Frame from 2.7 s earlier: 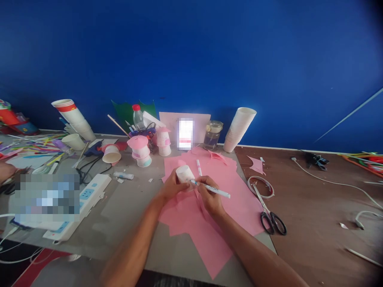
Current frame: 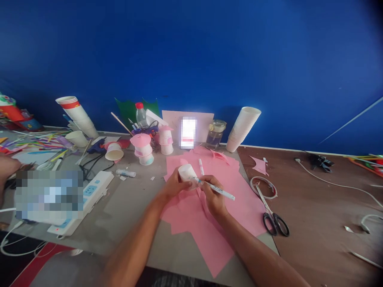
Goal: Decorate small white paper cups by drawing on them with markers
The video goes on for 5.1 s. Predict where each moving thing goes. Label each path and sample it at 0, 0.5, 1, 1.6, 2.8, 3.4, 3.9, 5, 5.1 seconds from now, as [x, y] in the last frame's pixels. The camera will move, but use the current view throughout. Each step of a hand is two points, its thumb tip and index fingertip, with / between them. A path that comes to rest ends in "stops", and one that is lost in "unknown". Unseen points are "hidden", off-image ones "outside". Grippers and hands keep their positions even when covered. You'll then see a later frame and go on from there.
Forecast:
white marker with blue tip: [215, 188] [215, 189] [214, 189] [215, 188] [208, 190] [209, 189] [204, 191] [198, 192] [198, 192]
right hand: [202, 183]/[199, 181] [202, 183]/[199, 181] [201, 183]/[199, 181] [202, 181]/[199, 180] [201, 179]/[198, 177] [201, 179]/[199, 175] [198, 183]/[196, 176] [195, 186]/[191, 178] [196, 185]/[192, 177]

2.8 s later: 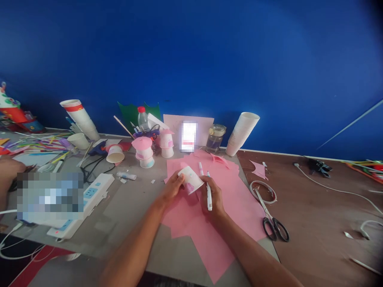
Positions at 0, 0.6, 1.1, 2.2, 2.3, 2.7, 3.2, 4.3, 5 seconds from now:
white marker with blue tip: [209, 194] [209, 193] [204, 194] [198, 196] [199, 195] [206, 191] [206, 191] [214, 189] [207, 187]
right hand: [201, 183]/[198, 180] [202, 182]/[199, 178] [198, 186]/[196, 179] [196, 190]/[191, 182] [197, 188]/[192, 180] [202, 185]/[200, 177] [203, 184]/[201, 177] [208, 178]/[208, 173] [200, 179]/[198, 175]

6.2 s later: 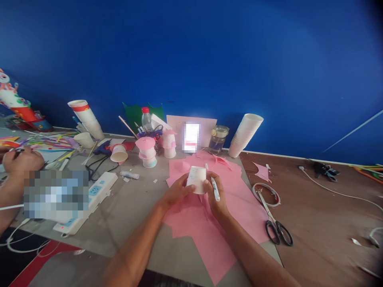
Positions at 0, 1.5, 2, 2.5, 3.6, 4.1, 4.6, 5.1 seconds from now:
white marker with blue tip: [215, 187] [215, 190] [214, 190] hidden [213, 189] [218, 189] [226, 194] [220, 198]

